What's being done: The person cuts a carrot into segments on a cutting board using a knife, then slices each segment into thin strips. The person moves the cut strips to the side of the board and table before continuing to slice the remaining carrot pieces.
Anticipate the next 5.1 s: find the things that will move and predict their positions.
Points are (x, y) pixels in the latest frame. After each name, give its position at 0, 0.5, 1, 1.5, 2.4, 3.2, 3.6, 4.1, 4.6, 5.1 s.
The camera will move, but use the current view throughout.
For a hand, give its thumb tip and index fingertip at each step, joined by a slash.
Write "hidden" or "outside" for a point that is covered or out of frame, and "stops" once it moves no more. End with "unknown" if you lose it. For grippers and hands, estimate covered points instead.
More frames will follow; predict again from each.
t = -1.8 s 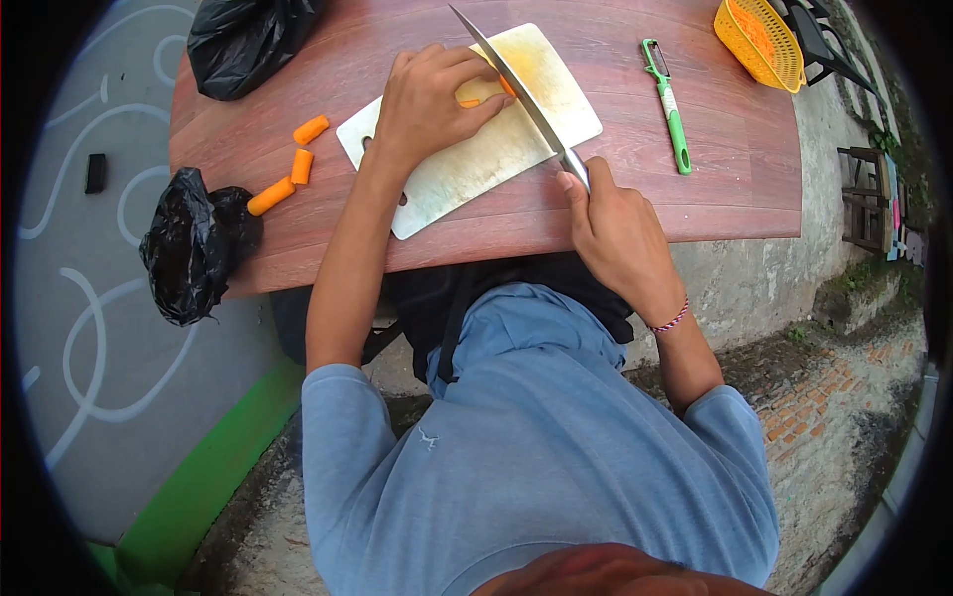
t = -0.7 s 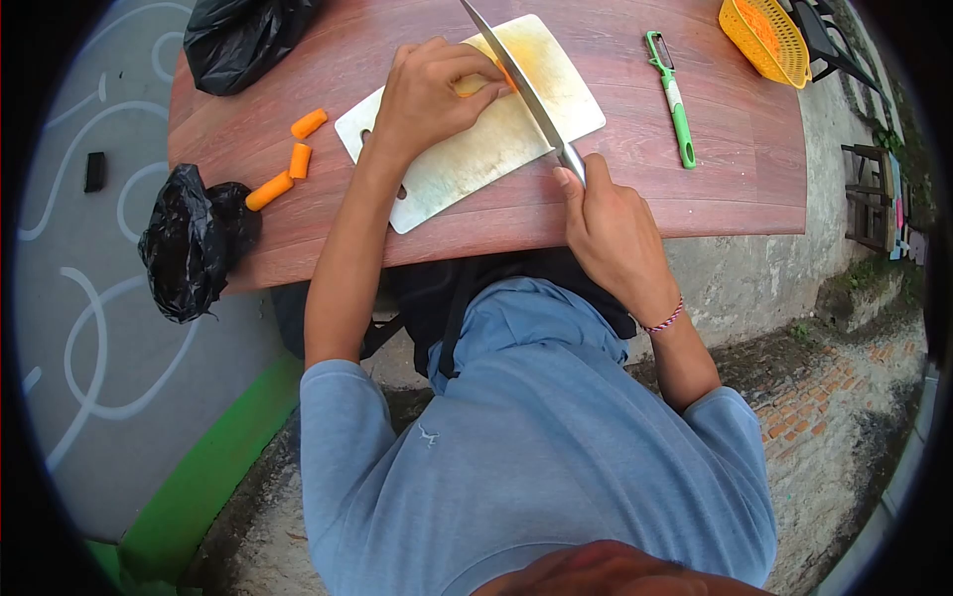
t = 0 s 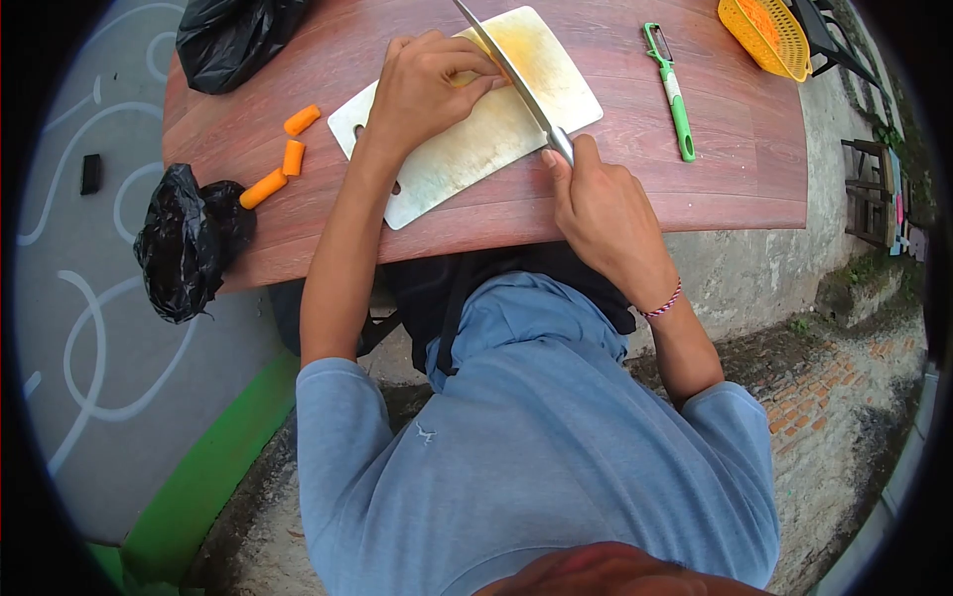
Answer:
large kitchen knife: (527, 95) (535, 92) (555, 93) (554, 77) (537, 109) (532, 110) (530, 111) (528, 113) (523, 111) (516, 105)
left hand: (495, 82)/(490, 72) (498, 81)/(485, 69) (493, 83)/(511, 68) (505, 76)/(506, 65) (473, 68)/(460, 45) (467, 71)/(471, 60) (470, 72)/(471, 59) (470, 71)/(469, 59) (477, 76)/(467, 59) (481, 76)/(470, 60)
right hand: (547, 157)/(576, 167) (560, 140)/(585, 156) (587, 156)/(609, 171) (586, 136)/(608, 153) (566, 170)/(585, 183) (566, 173)/(587, 191) (562, 175)/(583, 193) (559, 177)/(580, 194) (551, 176)/(571, 189) (538, 172)/(564, 184)

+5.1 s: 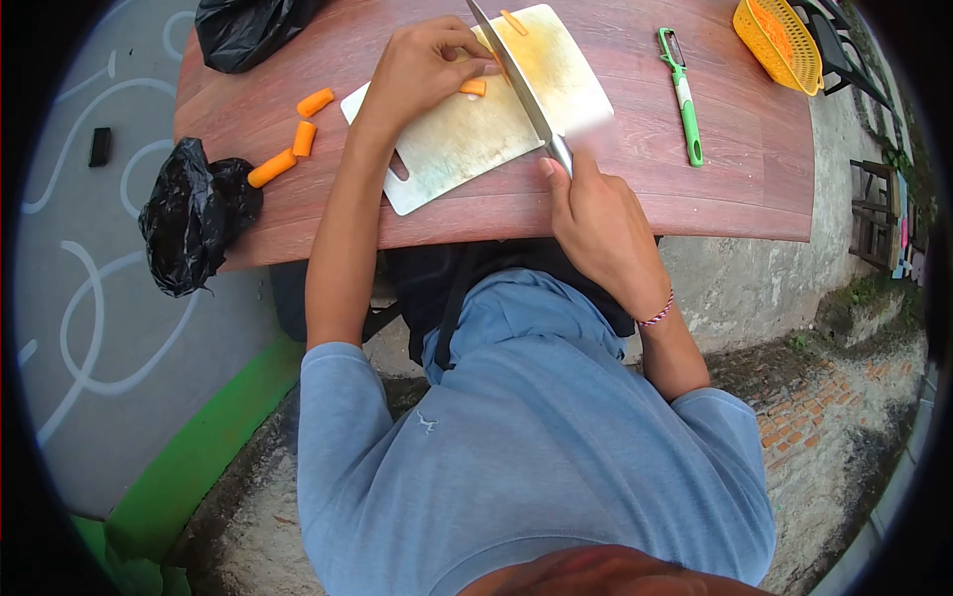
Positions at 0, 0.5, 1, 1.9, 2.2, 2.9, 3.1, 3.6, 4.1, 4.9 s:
large kitchen knife: (529, 98) (525, 88) (547, 100) (536, 101) (535, 101) (534, 101) (534, 102) (530, 101) (521, 87) (584, 113)
right hand: (546, 166)/(571, 179) (548, 147)/(572, 165) (574, 164)/(595, 184) (562, 162)/(586, 183) unknown

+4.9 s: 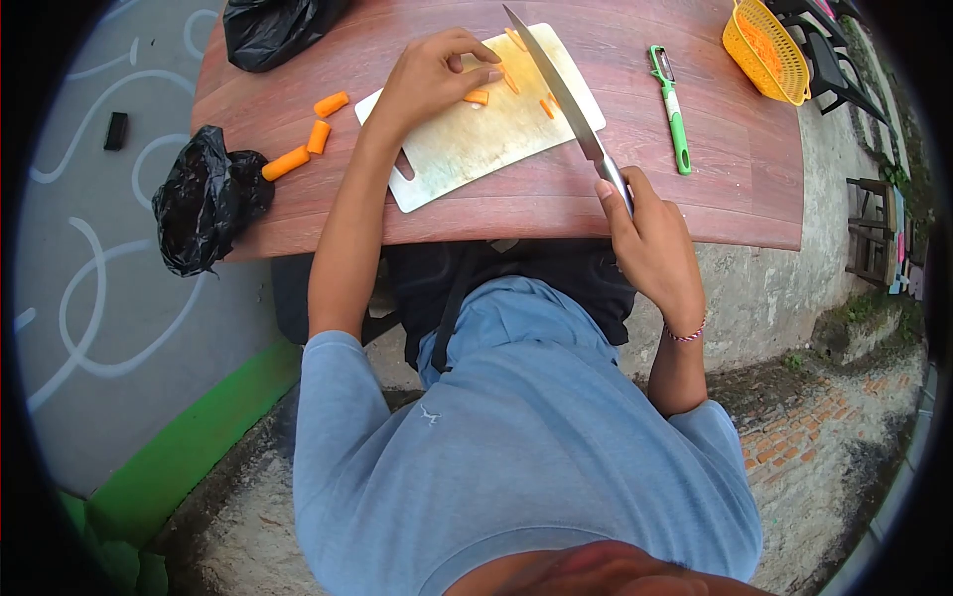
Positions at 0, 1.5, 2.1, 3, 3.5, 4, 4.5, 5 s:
large kitchen knife: (576, 121) (518, 113) (531, 119) (595, 124) (539, 140) (517, 137) (506, 136) (501, 139)
thick carrot slice: (475, 97) hidden hidden (474, 95) (466, 109) (465, 118) stops
left hand: (494, 75)/(488, 60) (542, 170)/(532, 116) (550, 125)/(540, 69) (468, 114)/(476, 89) (450, 113)/(462, 102) (475, 132)/(452, 106) (470, 133)/(462, 114) (467, 133)/(460, 117)
right hand: (601, 189)/(615, 199) (551, 196)/(568, 173) (564, 199)/(576, 172) (622, 204)/(622, 189) (581, 213)/(585, 195) (562, 203)/(564, 194) (554, 197)/(554, 193) (545, 200)/(548, 204)

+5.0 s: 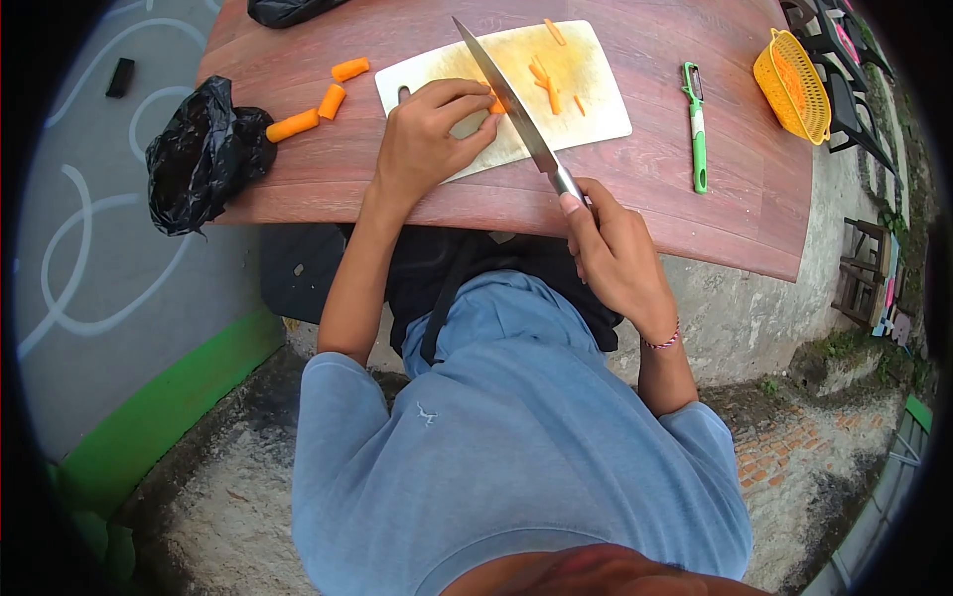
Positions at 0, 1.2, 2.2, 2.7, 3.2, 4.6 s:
large kitchen knife: (529, 130) (518, 130) (528, 138) (528, 145) (508, 115) (522, 146)
right hand: (567, 199)/(566, 203) (540, 191)/(555, 201) (560, 204)/(569, 210) (558, 214)/(573, 222) (529, 172)/(548, 178) (545, 214)/(561, 216)

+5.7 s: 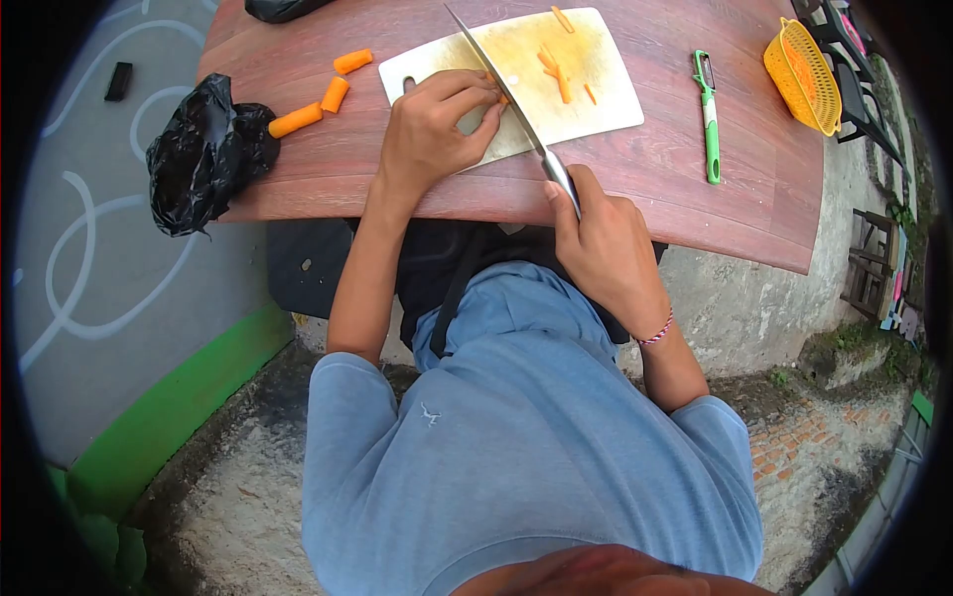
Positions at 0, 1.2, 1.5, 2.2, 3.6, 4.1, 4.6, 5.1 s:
large kitchen knife: (524, 121) (524, 124) (521, 122) (508, 104) (537, 103) (528, 94) (555, 79) (561, 79)
left hand: (494, 105)/(493, 96) (492, 108)/(489, 99) (493, 108)/(490, 99) (490, 107)/(491, 96) (483, 89)/(483, 71) (489, 96)/(481, 78) (555, 107)/(541, 66) (580, 115)/(568, 71)
right hand: (550, 188)/(568, 190) (550, 192)/(564, 197) (545, 194)/(563, 198) (529, 169)/(552, 176) (567, 163)/(575, 163) (550, 154)/(563, 152) (580, 160)/(601, 127) (582, 164)/(600, 124)

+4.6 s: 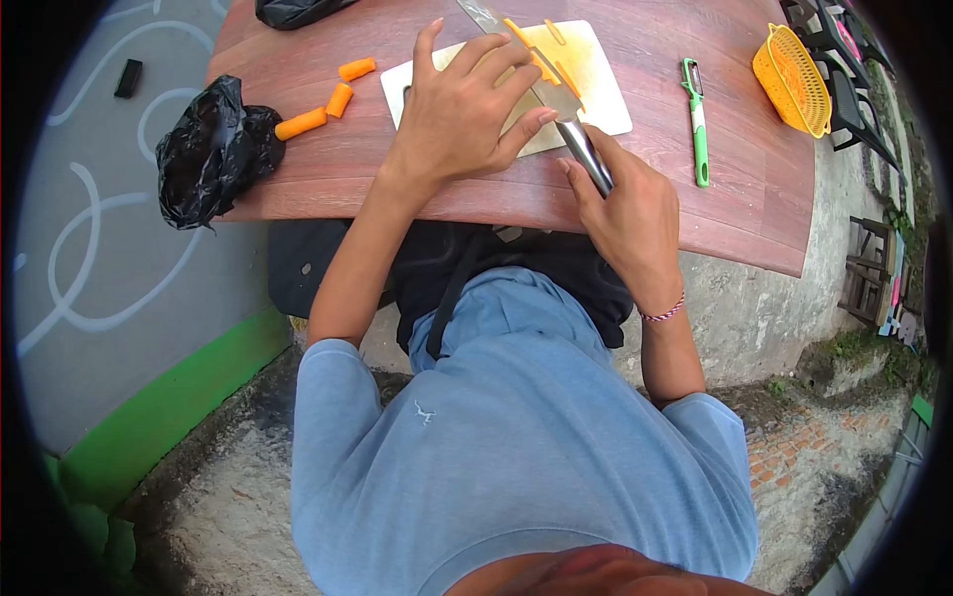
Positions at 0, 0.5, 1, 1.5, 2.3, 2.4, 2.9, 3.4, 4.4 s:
large kitchen knife: (545, 86) (551, 87) (535, 99) (550, 107) (515, 110) stops
left hand: (544, 112)/(532, 75) (569, 120)/(558, 79) (534, 85)/(516, 42) (468, 94)/(469, 59) (482, 113)/(482, 88) (479, 109)/(483, 89) stops
right hand: (568, 162)/(589, 131) (571, 167)/(588, 129) (564, 182)/(580, 137) (576, 185)/(582, 168) (542, 174)/(539, 154) (542, 175)/(540, 155) (532, 177)/(537, 148) (533, 179)/(538, 152) (531, 169)/(540, 162)

